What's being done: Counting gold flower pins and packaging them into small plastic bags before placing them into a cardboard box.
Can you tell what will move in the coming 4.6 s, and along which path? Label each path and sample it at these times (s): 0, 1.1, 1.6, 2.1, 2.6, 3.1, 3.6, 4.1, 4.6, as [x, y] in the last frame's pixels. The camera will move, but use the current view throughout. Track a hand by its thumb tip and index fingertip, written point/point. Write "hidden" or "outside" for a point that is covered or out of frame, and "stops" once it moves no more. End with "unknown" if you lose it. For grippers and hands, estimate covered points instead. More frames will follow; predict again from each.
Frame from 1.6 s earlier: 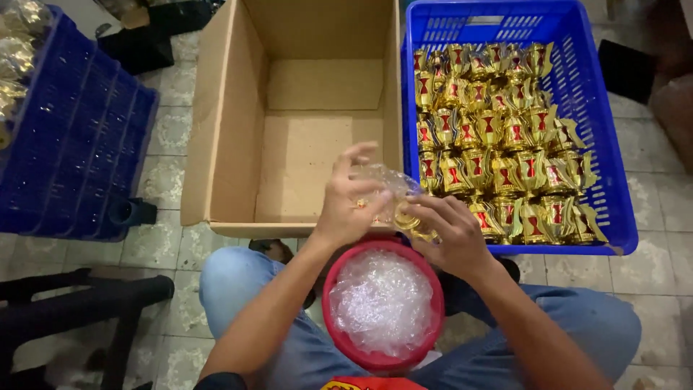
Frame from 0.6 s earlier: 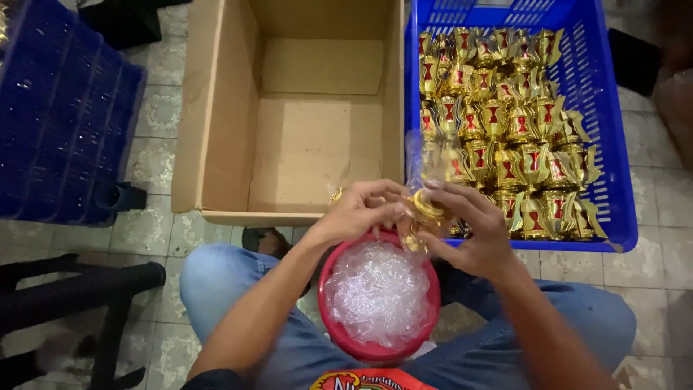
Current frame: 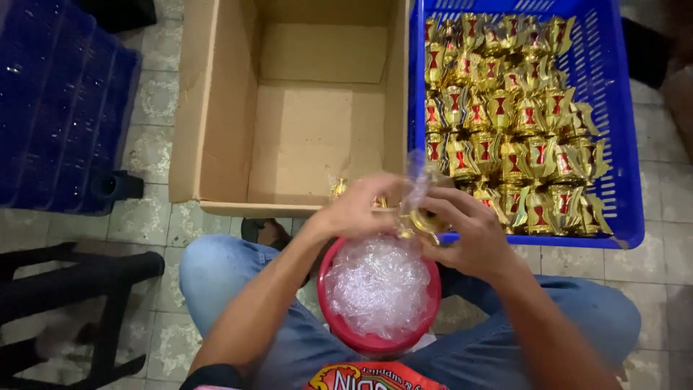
gold trophy-shaped ornament with red emblem: [420, 220] [427, 213] [414, 227] [409, 229] [421, 212] [426, 222] [430, 197] [424, 213] [418, 217]
small clear plastic bag: [418, 197] [441, 189] [413, 204] [406, 209] [429, 198] [444, 202] [457, 177] [431, 200] [425, 207]
left hand: [399, 214]/[414, 184] [413, 238]/[422, 195] [419, 210]/[390, 199] [399, 199]/[391, 202] [409, 230]/[415, 174] [422, 237]/[433, 188] [415, 215]/[425, 171] [441, 221]/[422, 176] [430, 221]/[416, 183]
right hand: [413, 233]/[418, 204] [416, 231]/[436, 200] [409, 241]/[409, 216] [403, 244]/[397, 216] [403, 235]/[431, 217] [415, 248]/[426, 200] [475, 187]/[498, 157] [440, 191]/[449, 178] [443, 190]/[437, 211]

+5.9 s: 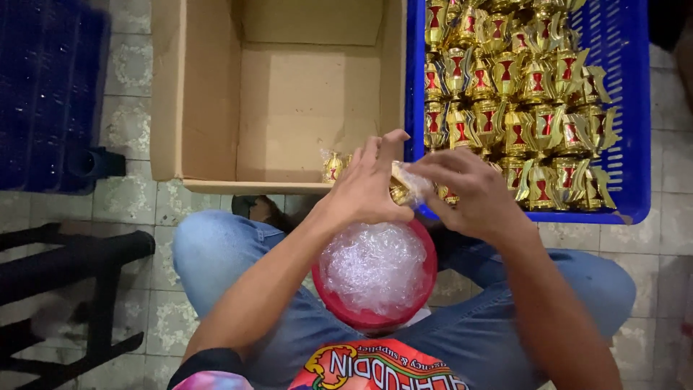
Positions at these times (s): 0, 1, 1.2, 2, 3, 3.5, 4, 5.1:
gold trophy-shaped ornament with red emblem: [402, 188] [412, 180] [406, 195] [416, 178] [411, 173] [375, 143] [339, 138] [322, 175]
small clear plastic bag: [409, 182] [418, 171] [410, 186] [425, 170] [418, 165] [379, 137] [334, 131] [321, 174]
left hand: [404, 215]/[407, 141] [420, 209]/[412, 133] [417, 226]/[416, 154] [427, 206]/[410, 141] [426, 205]/[414, 138] [395, 158]/[364, 114] [350, 172]/[327, 103] [323, 177]/[329, 165]
right hand: [424, 191]/[410, 173] [435, 170]/[425, 155] [421, 183]/[409, 176] [440, 163]/[438, 160] [439, 158]/[440, 159] [395, 161]/[409, 137] [355, 160]/[371, 124] [415, 152]/[418, 138]

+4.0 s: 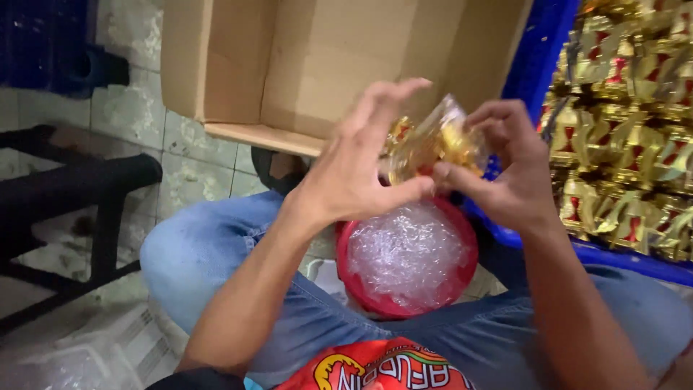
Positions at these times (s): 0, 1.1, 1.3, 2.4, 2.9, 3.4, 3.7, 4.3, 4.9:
gold trophy-shaped ornament with red emblem: [439, 154] [360, 126] [361, 124] [369, 133] stops
small clear plastic bag: [436, 143] [359, 123] [361, 123] [369, 133] stops
left hand: [431, 189]/[429, 89] [358, 133]/[367, 120] [351, 133]/[366, 120] [354, 122]/[360, 90] [403, 155]/[377, 139] [470, 198]/[462, 172] [458, 214]/[445, 208] [412, 258]/[409, 248] [490, 119]/[480, 122]
right hand: [437, 168]/[473, 126] [510, 169]/[515, 146] [513, 172]/[520, 147] [624, 176]/[653, 142] [616, 196]/[623, 174] [527, 202]/[565, 185] [552, 192]/[580, 177] [570, 191]/[591, 177] [622, 200]/[604, 210]

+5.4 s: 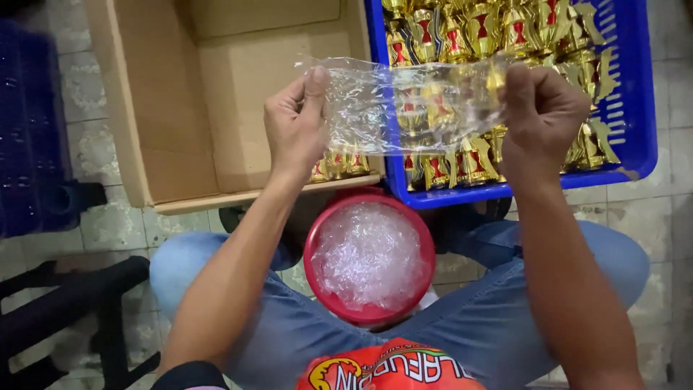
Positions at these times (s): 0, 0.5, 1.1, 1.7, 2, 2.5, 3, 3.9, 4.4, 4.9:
small clear plastic bag: [412, 105] [378, 107] [423, 90] [400, 109] [404, 59] [399, 64] [386, 70] [377, 104] [392, 114] [371, 116]
left hand: [319, 72]/[331, 103] [309, 64]/[314, 104] [336, 77]/[323, 124] [413, 117]/[388, 147] [376, 113]/[347, 124] [378, 111]/[366, 105] [386, 114]/[373, 116] [389, 117]/[377, 131] [388, 120]/[380, 139] [382, 137]/[371, 159]
right hand: [514, 72]/[505, 101] [468, 134]/[479, 172] [538, 44]/[524, 89] [383, 148]/[391, 117] [434, 93]/[432, 85] [431, 90]/[427, 90] [423, 94]/[415, 79] [410, 97]/[407, 88] [411, 99]/[415, 96] [419, 132]/[427, 138]

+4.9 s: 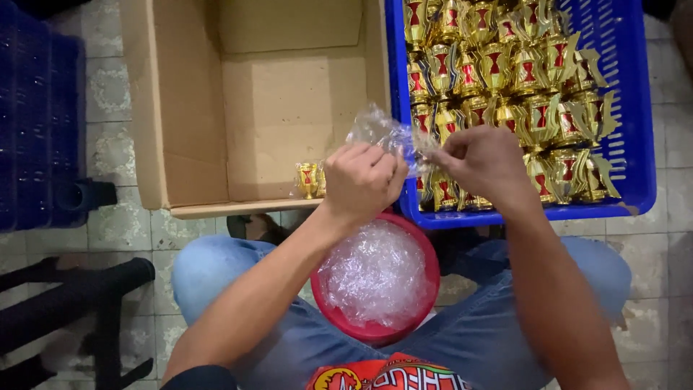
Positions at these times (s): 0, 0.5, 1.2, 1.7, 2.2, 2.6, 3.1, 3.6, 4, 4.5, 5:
gold trophy-shaped ornament with red emblem: [476, 197] [476, 197] [476, 197] [471, 181] [482, 165] [459, 178] [440, 178] [436, 168] [438, 168] [436, 175] [411, 159]
small clear plastic bag: [390, 136] [438, 179] [423, 173] [392, 175] [390, 179] [387, 175] [388, 177] [391, 183] [388, 182] [397, 192] [395, 214]
left hand: [400, 156]/[388, 176] [442, 224]/[448, 158] [412, 176]/[429, 134] [394, 188]/[397, 139] [394, 187]/[397, 144] [389, 181]/[398, 138] [385, 168]/[408, 148] [405, 198]/[406, 138] [398, 201]/[417, 141] [425, 201]/[435, 145] [406, 167]/[410, 118]
right hand: [434, 154]/[441, 160] [460, 148]/[442, 138] [466, 157]/[476, 148] [456, 205]/[488, 186] [478, 184]/[490, 153] [466, 203]/[475, 154] [440, 180]/[453, 153] [435, 184]/[447, 149] [435, 180]/[451, 147] [433, 192]/[437, 142] [441, 176]/[435, 162]

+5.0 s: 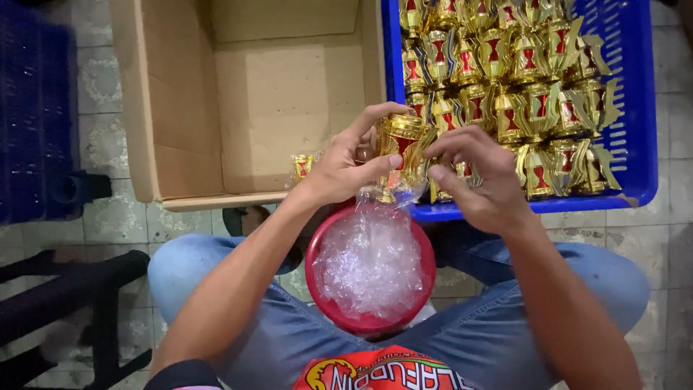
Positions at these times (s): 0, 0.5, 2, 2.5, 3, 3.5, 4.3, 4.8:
gold trophy-shaped ornament with red emblem: [402, 148] [397, 143] [431, 147] [401, 151] [404, 147] [412, 184] [352, 159] [376, 192]
small clear plastic bag: [388, 206] [382, 205] [413, 194] [372, 211] [386, 200] [409, 205] [366, 158] [387, 174]
left hand: [399, 157]/[403, 105] [398, 150]/[401, 103] [412, 169]/[419, 140] [379, 132]/[386, 132] [375, 121]/[374, 122] [393, 140]/[391, 139] [331, 120]/[337, 121] [382, 228]/[377, 140]
right hand: [436, 166]/[429, 151] [421, 177]/[421, 179] [421, 151]/[430, 112] [432, 175]/[426, 118] [426, 161]/[442, 168] [451, 172]/[457, 170] [408, 173]/[422, 188] [374, 163]/[391, 174]

